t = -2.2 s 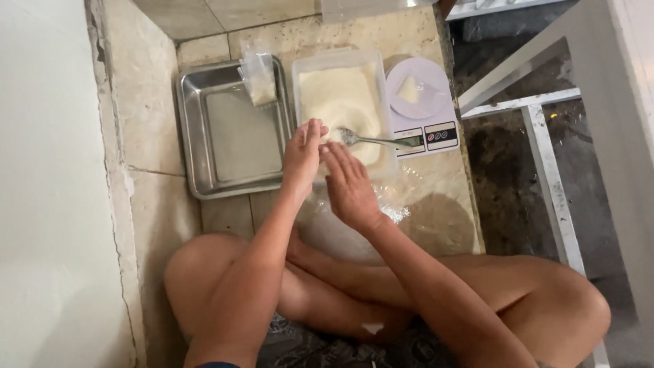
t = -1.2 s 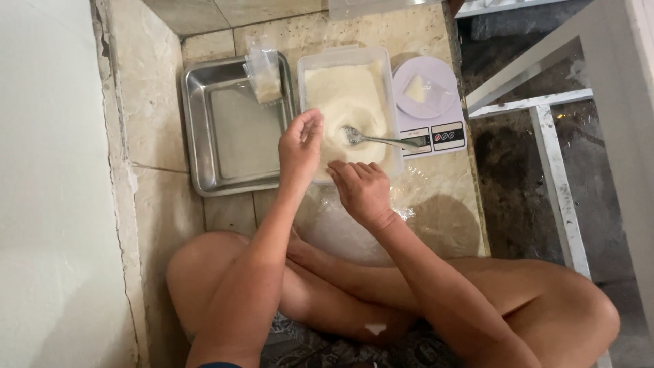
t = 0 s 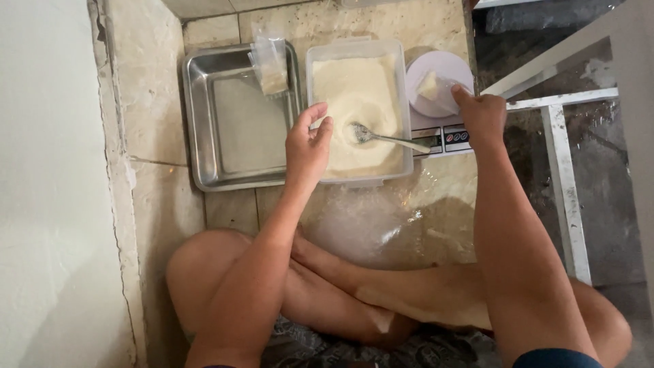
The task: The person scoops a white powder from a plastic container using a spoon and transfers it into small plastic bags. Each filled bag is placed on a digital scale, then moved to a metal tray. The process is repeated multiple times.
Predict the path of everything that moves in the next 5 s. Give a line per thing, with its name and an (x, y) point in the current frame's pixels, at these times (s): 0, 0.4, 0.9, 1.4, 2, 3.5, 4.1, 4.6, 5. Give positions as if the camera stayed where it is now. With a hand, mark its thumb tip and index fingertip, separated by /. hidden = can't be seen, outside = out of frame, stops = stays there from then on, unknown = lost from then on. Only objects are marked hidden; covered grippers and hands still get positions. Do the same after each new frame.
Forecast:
small plastic bag of white powder: (437, 91) (409, 114) (343, 121) (352, 146) (362, 151) (438, 95) stops
left hand: (328, 119)/(327, 106) (358, 134)/(352, 114) (364, 141)/(361, 139) (353, 142)/(355, 146) (364, 150)/(366, 156) (342, 133)/(336, 118) (342, 136)/(336, 120) (344, 136)/(337, 120) (347, 137)/(343, 123)
right hand: (454, 88)/(474, 114) (425, 107)/(435, 100) (361, 136)/(372, 134) (364, 148)/(369, 150) (370, 147)/(376, 153) (520, 144)/(518, 148) (515, 132)/(505, 139) (497, 126)/(486, 139) (462, 109)/(466, 118)

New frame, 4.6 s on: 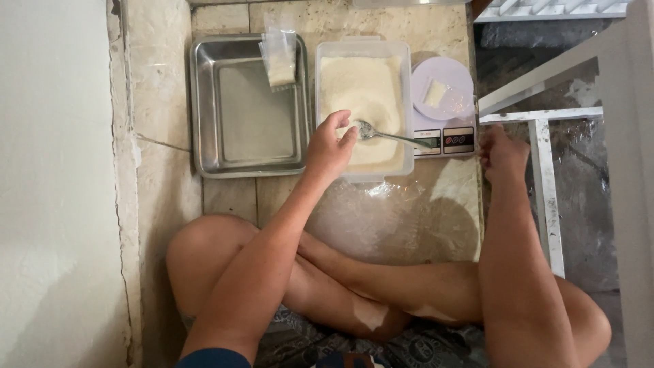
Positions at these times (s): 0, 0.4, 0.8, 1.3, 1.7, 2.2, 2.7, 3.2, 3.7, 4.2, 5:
small plastic bag of white powder: (442, 97) (442, 98) (409, 145) (368, 135) (365, 143) (366, 144) (377, 146) (432, 85) (446, 99) stops
left hand: (354, 128)/(347, 112) (357, 129)/(352, 116) (400, 167)/(383, 121) (372, 138)/(370, 137) (370, 148)/(363, 151) (369, 145)/(367, 149) (376, 150)/(374, 144) (357, 135)/(355, 126) (354, 133)/(351, 123) (354, 132)/(351, 122) (361, 136)/(358, 127)
right hand: (497, 129)/(485, 141) (463, 112)/(466, 121) (430, 136)/(435, 134) (379, 140)/(384, 142) (378, 150)/(380, 154) (376, 147)/(381, 155) (383, 140)/(382, 127) (454, 81)/(454, 83) (517, 143)/(512, 149) (516, 135)/(500, 141) (462, 112)/(467, 120)

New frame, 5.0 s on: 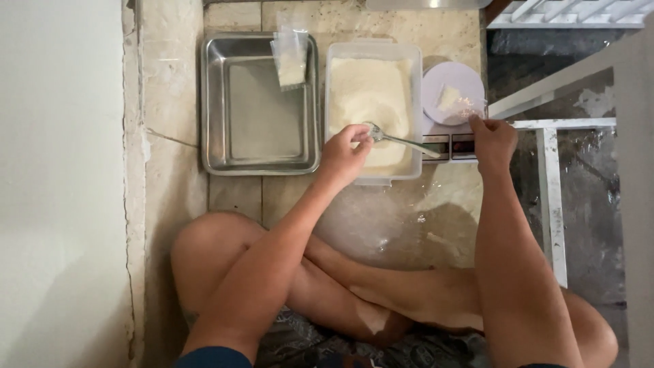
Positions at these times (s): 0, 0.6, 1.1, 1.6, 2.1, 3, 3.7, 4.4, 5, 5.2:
small plastic bag of white powder: (456, 102) (360, 119) (351, 100) (347, 106) (350, 107) (347, 106) (435, 100) (459, 103) stops
metal spoon: (403, 142) (403, 142) (403, 132) (449, 114) (448, 109) (453, 106) (405, 136) stops
left hand: (371, 139)/(369, 130) (367, 115)/(363, 125) (349, 100)/(354, 98) (329, 99)/(342, 95) (334, 101)/(344, 100) (327, 101)/(337, 98) (358, 112)/(358, 109) (354, 118)/(356, 114) stops
right hand: (473, 118)/(478, 127) (401, 117)/(407, 120) (422, 131)/(424, 130) (494, 103)/(474, 111) (499, 101)/(473, 111) (503, 99)/(478, 110) (453, 99)/(448, 102) (519, 148)/(519, 154) (525, 155)/(523, 148) (524, 150)/(519, 152)

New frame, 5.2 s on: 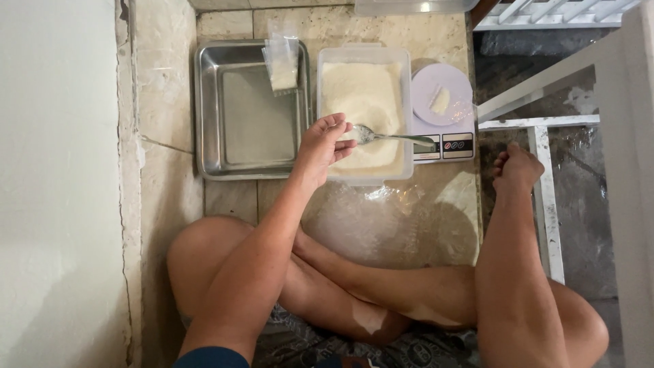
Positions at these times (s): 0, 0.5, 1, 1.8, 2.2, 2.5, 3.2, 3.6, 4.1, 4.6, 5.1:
small plastic bag of white powder: (447, 104) (447, 104) (445, 96) (336, 110) (337, 110) (341, 110) (349, 114) (354, 116) (445, 89) (445, 103) (445, 103)
metal spoon: (393, 137) (393, 137) (393, 137) (391, 132) (436, 107) (448, 94) (428, 97) (393, 139) stops
left hand: (344, 121)/(345, 118) (344, 121)/(345, 117) (352, 123)/(350, 120) (325, 101)/(332, 101) (323, 103)/(335, 104) (326, 104)/(339, 103) (332, 109)/(344, 104) (337, 107)/(347, 109) (350, 119)/(353, 115) stops
right hand: (511, 147)/(506, 150) (503, 141)/(496, 140) (470, 99)/(477, 97) (412, 131)/(415, 127) (481, 88)/(463, 101) (504, 81)/(480, 93) (478, 83)/(459, 95) (419, 100)/(419, 99) (462, 89)/(455, 93) (504, 115)/(488, 136) (498, 141)/(493, 143)

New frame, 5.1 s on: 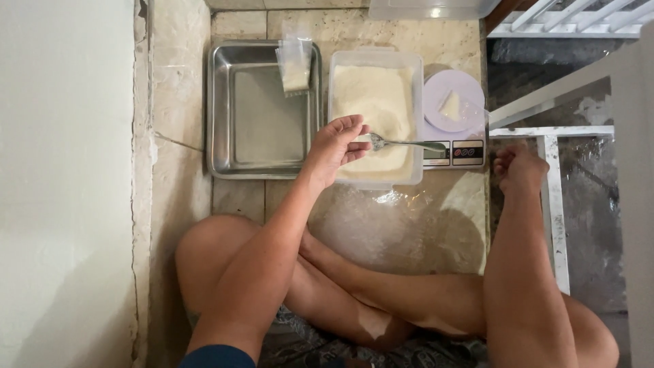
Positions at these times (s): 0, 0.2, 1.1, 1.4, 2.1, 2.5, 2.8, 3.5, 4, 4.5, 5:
small plastic bag of white powder: (457, 109) (457, 109) (460, 105) (412, 165) (378, 150) (378, 155) (378, 157) (369, 128) (292, 70) (297, 71) (297, 71)
left hand: (362, 123)/(364, 121) (362, 122)/(365, 120) (373, 132)/(374, 124) (404, 171)/(392, 119) (383, 149)/(381, 152) (378, 151)/(376, 155) (379, 154)/(376, 158) (368, 141)/(356, 128) (353, 144)/(354, 138) (346, 134)/(347, 130) (375, 154)/(379, 146)
right hand: (509, 150)/(504, 151) (506, 151)/(503, 146) (479, 110)/(483, 109) (439, 144)/(446, 144) (385, 154)/(389, 158) (388, 155)/(388, 159) (382, 151)/(384, 159) (379, 111)/(370, 105) (292, 71)/(292, 69) (334, 80)/(345, 92) (379, 218)/(384, 217)

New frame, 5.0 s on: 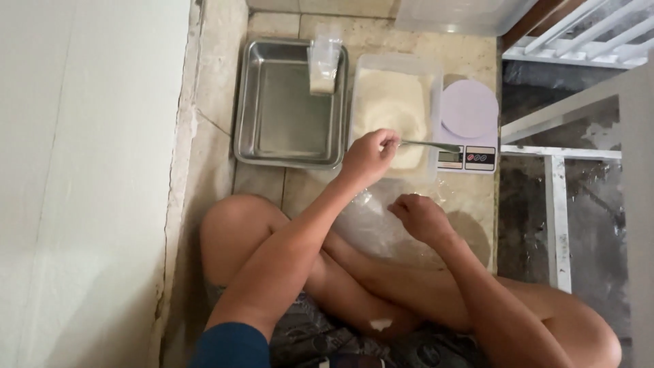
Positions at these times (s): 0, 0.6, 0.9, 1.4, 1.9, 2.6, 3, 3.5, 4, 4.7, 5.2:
metal spoon: (423, 144) (423, 144) (423, 144) (423, 146) (424, 134) (447, 130) (449, 129) (437, 131) stops
small empty clear plastic bag: hidden (396, 196) (413, 181) (367, 107) (356, 95) (358, 103) (364, 99) (362, 101) (371, 98) (358, 104) (365, 103)
left hand: (396, 145)/(399, 139) (418, 169)/(417, 161) (412, 179)/(410, 184) (382, 117)/(381, 114) (359, 101)/(363, 104) (357, 97)/(366, 104) (367, 103)/(368, 102) (365, 103)/(366, 103) (376, 110)/(375, 106) (360, 104)/(359, 104) (373, 108)/(370, 105)
right hand: (393, 210)/(398, 211) (404, 203)/(401, 199) (423, 175)/(421, 172) (444, 146)/(456, 139) (450, 125)/(443, 129) (485, 127)/(474, 127) (490, 122)/(478, 122) (478, 125)/(466, 124) (476, 123)/(462, 123) stops

